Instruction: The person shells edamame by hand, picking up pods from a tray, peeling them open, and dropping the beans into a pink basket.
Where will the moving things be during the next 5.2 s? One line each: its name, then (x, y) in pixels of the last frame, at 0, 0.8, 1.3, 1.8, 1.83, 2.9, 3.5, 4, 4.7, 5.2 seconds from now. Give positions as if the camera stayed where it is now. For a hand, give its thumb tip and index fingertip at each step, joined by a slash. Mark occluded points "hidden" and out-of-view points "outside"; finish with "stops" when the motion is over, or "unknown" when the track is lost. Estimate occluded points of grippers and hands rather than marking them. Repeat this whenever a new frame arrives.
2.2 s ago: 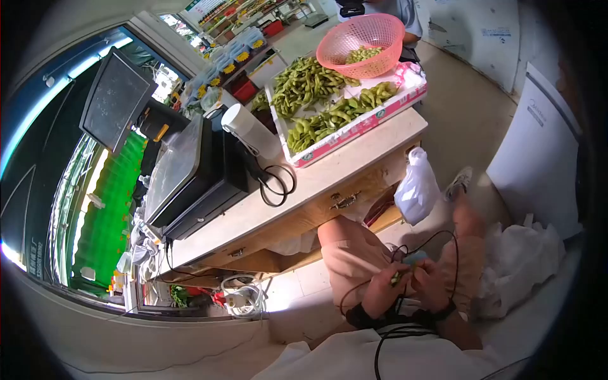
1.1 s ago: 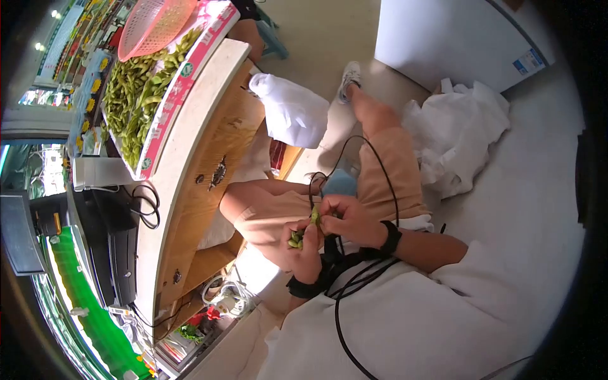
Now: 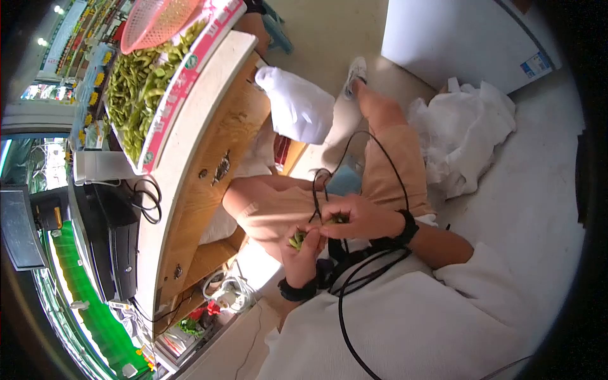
bunch of green edamame pods: (297, 239) (296, 241) (298, 243) (301, 243) (299, 241) (301, 240) (297, 239) (304, 239) (126, 207) (113, 155)
green edamame pod: (320, 223) (321, 225) (326, 220) (331, 222) (329, 225) (319, 216) (326, 210) (333, 210) (124, 157) hidden
left hand: (315, 231)/(314, 233) (312, 226)/(312, 231) (311, 229)/(311, 229) (316, 232)/(320, 225) (316, 231)/(319, 225) (309, 224)/(305, 214) (315, 226)/(315, 224) (320, 225)/(320, 223) (123, 180)/(132, 178) (114, 135)/(121, 132)
right hand: (324, 235)/(332, 227) (329, 225)/(324, 221) (323, 232)/(322, 222) (327, 236)/(326, 226) (328, 235)/(326, 226) (326, 219)/(324, 220) (329, 210)/(328, 212) (324, 223)/(325, 219) (336, 212)/(345, 225) (338, 209)/(330, 212)

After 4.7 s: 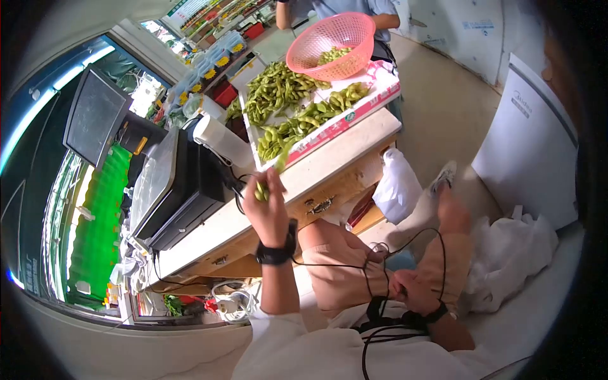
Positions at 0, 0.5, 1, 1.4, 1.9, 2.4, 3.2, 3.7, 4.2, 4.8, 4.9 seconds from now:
bunch of green edamame pods: (260, 192) (263, 146) (381, 284) (378, 279) (376, 276) (374, 273) (379, 276) (381, 273) (385, 282) (383, 280) (380, 277)
green edamame pod: hidden hidden hidden hidden (400, 276) (396, 262) (402, 264) stops
left hand: (273, 173)/(278, 175) (275, 133)/(278, 134) (391, 291)/(395, 267) (394, 282)/(398, 267) (392, 278)/(390, 277) (390, 271)/(389, 270) (397, 274)/(397, 274) (397, 274)/(396, 273) (398, 279)/(398, 268) (398, 273)/(396, 269) (395, 271)/(394, 271)
right hand: (397, 277)/(398, 289) (400, 275)/(393, 276) (393, 283)/(393, 276) (397, 276)/(393, 275) (409, 265)/(408, 265) (401, 272)/(399, 270) (404, 273)/(403, 275) (406, 273)/(407, 274) (403, 275)/(399, 275) stops

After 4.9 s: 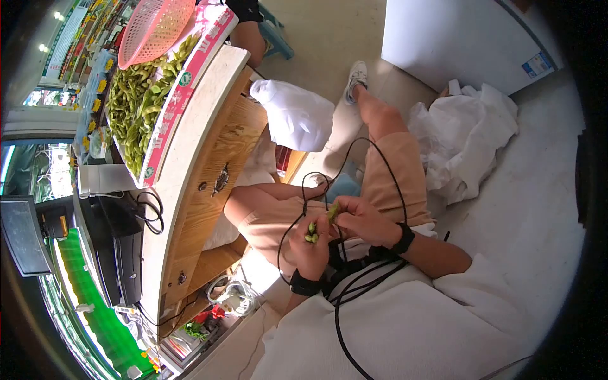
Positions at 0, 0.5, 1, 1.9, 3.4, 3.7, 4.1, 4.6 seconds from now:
bunch of green edamame pods: (312, 233) (307, 232) (309, 233) (324, 235) (254, 229) (303, 235) (288, 231) (306, 234)
handful of shelled edamame beans: hidden (346, 215) (345, 213) (342, 210) hidden hidden (331, 228) (338, 213)
left hand: (325, 219)/(326, 218) (320, 217)/(325, 222) (320, 219)/(317, 219) (336, 223)/(333, 216) (272, 211)/(279, 207) (320, 226)/(318, 213) (302, 227)/(297, 204) (325, 233)/(319, 200)
right hand: (336, 219)/(333, 220) (327, 221)/(330, 224) (337, 220)/(329, 220) (338, 220)/(333, 220) outside/(346, 379) (264, 361)/(305, 344) (301, 251)/(316, 243) (320, 229)/(323, 225)

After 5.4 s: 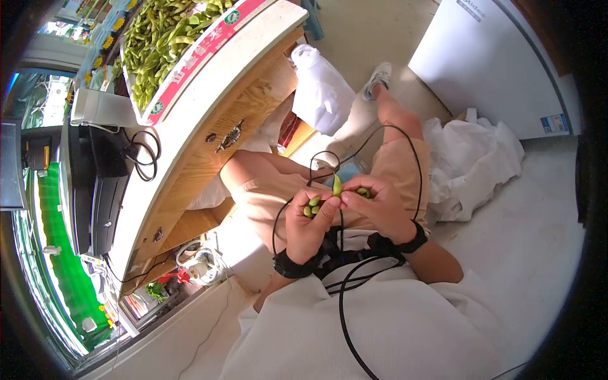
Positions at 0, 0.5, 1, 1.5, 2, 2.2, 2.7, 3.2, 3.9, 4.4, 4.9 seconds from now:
bunch of green edamame pods: (312, 207) (312, 207) (313, 206) (324, 211) (311, 202) (316, 209) (318, 210) (304, 214) (291, 228) (220, 141) (168, 13)
green edamame pod: (336, 186) (337, 186) (341, 189) (343, 189) (338, 191) (340, 193) (344, 197) (328, 194) (308, 206) (225, 122) hidden
handful of shelled edamame beans: (363, 193) (364, 192) (362, 188) (365, 191) (359, 191) (358, 193) (359, 195) (352, 201) hidden hidden hidden
left hand: (334, 200)/(330, 198) (334, 200)/(333, 200) (337, 200)/(335, 201) (340, 201)/(336, 192) (328, 195)/(335, 196) (333, 199)/(339, 199) (337, 202)/(340, 202) (318, 203)/(320, 199) (299, 219)/(293, 204) (232, 123)/(219, 102) (173, 2)/(173, 2)
right hand: (345, 197)/(342, 196) (346, 195)/(341, 195) (345, 195)/(344, 197) (347, 195)/(351, 196) (345, 195)/(344, 198) (340, 197)/(343, 200) (347, 202)/(349, 203) (339, 205)/(336, 205) (310, 214)/(301, 215) (314, 167)/(310, 171) (332, 127)/(320, 135)

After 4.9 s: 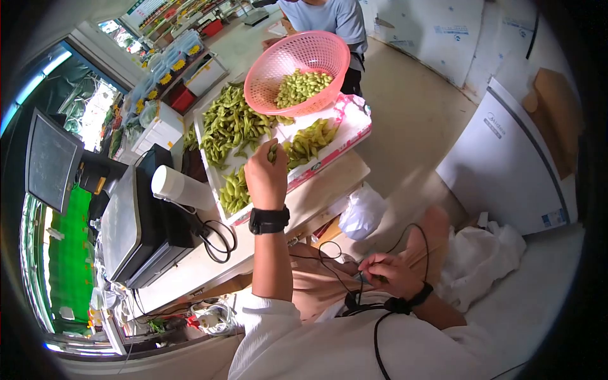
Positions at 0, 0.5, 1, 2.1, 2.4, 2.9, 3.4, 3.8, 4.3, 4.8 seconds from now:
bunch of green edamame pods: (272, 154) (344, 272) (334, 273) (336, 272) (338, 273) (343, 275) (335, 271) (338, 277) (333, 273) (323, 271)
green edamame pod: hidden hidden hidden (360, 265) (363, 267) (361, 264) (358, 268) (358, 270) (358, 273) (347, 270)
left hand: (278, 147)/(275, 142) (358, 274)/(358, 252) (352, 275)/(359, 263) (355, 270)/(356, 268) (358, 272)/(357, 270) (360, 269)/(356, 264) (350, 264)/(351, 270) (355, 271)/(356, 273) (349, 266)/(352, 270) (339, 263)/(343, 267)
right hand: (371, 266)/(362, 270) (361, 268)/(361, 263) (367, 263)/(365, 262) (367, 269)/(366, 270) (368, 267)/(369, 268) (368, 265)/(370, 266) (363, 271)/(366, 271) (361, 278)/(363, 278) (367, 274)/(363, 278) (355, 271)/(352, 269)

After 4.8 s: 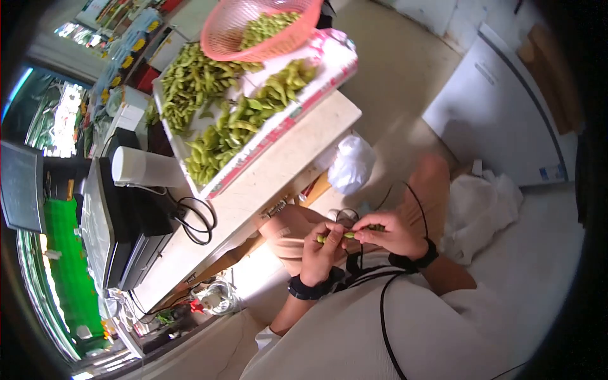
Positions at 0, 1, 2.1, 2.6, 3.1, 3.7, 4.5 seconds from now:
bunch of green edamame pods: (321, 238) (294, 252) hidden (332, 239) (335, 241) (339, 239) (330, 246)
handful of shelled edamame beans: (374, 227) hidden (378, 217) (373, 225) (373, 228) (372, 223) (400, 241)
left hand: (338, 227)/(344, 231) (307, 241)/(318, 238) (357, 253)/(362, 238) (346, 237)/(344, 228) (350, 239)/(345, 235) (352, 236)/(345, 228) (343, 243)/(338, 240)
right hand: (358, 234)/(355, 232) (300, 79)/(302, 77) (364, 227)/(361, 223) (358, 232)/(353, 228) (357, 233)/(353, 233) (357, 226)/(356, 227) (378, 253)/(380, 245)

